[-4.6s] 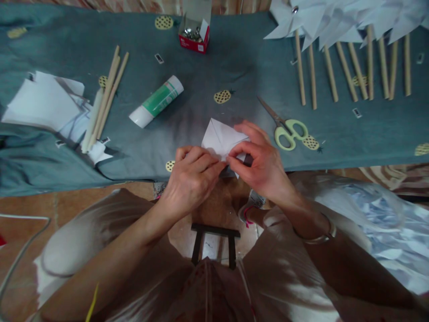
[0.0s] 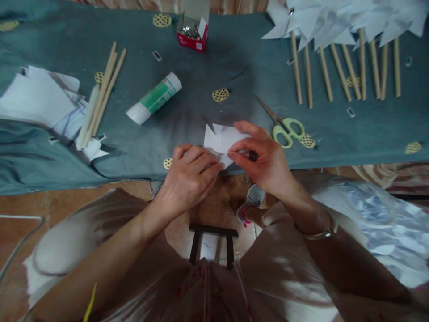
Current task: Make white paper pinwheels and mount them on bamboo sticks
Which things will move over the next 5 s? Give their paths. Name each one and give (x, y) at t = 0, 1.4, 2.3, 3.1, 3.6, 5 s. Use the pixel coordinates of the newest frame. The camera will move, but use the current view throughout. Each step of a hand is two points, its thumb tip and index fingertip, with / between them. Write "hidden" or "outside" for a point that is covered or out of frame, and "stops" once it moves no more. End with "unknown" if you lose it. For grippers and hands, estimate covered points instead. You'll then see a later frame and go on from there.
left hand: (219, 172)/(223, 168) (220, 172)/(223, 168) (225, 172)/(230, 166) (226, 172)/(232, 169) (226, 171)/(232, 169) (216, 157)/(225, 153)
right hand: (231, 153)/(228, 157) (230, 155)/(226, 152) (232, 156)/(229, 153) (234, 156)/(231, 155) (233, 157)/(223, 156) (253, 153)/(237, 142)

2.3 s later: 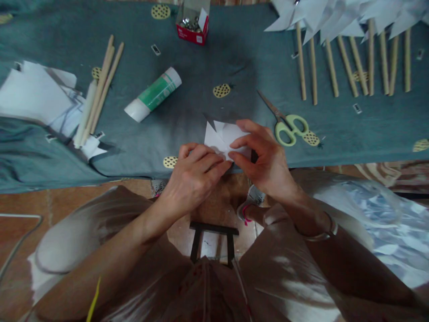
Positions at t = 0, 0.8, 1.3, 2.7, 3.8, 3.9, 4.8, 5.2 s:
left hand: (226, 170)/(231, 165) (227, 170)/(233, 168) (227, 169)/(233, 167) (217, 155)/(226, 151) (222, 163)/(222, 163) (222, 163)/(222, 163) (223, 164)/(228, 160) (223, 163)/(228, 159)
right hand: (233, 154)/(231, 151) (235, 154)/(232, 153) (235, 155)/(224, 154) (255, 151)/(239, 140) (238, 153)/(234, 155) (237, 152)/(234, 154) (233, 150)/(233, 153) (232, 149)/(232, 153)

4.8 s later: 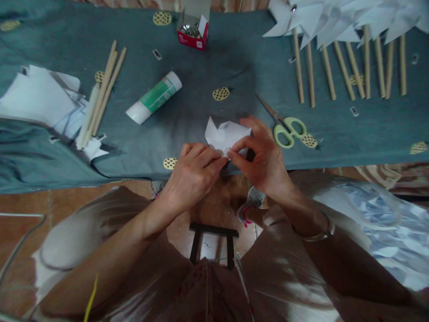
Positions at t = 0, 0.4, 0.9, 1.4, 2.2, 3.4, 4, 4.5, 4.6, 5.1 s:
left hand: (222, 166)/(227, 162) (222, 165)/(227, 161) (223, 165)/(226, 162) (223, 166)/(226, 161) (223, 167)/(225, 164) (215, 153)/(221, 153) (228, 163)/(232, 159) (224, 163)/(228, 163) (225, 165)/(227, 165) (228, 169)/(230, 167)
right hand: (232, 151)/(232, 155) (231, 150)/(231, 155) (232, 152)/(232, 152) (230, 153)/(227, 147) (228, 157)/(213, 148) (254, 143)/(243, 131) (253, 156)/(239, 146) (248, 152)/(243, 150) (246, 151)/(240, 151) (239, 150)/(235, 152)

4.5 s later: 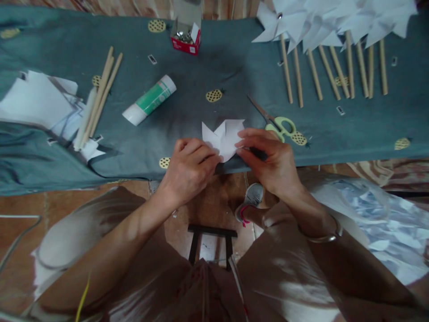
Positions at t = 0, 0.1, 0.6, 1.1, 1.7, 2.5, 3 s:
left hand: (218, 162)/(221, 162) (219, 163)/(221, 163) (221, 167)/(224, 166) (222, 167)/(225, 167) (221, 169)/(227, 167) stops
right hand: (240, 150)/(235, 149) (238, 150)/(233, 150) (232, 149)/(228, 151) (232, 148)/(230, 151) (231, 150)/(230, 150) (232, 150)/(229, 147) (232, 152)/(222, 150)

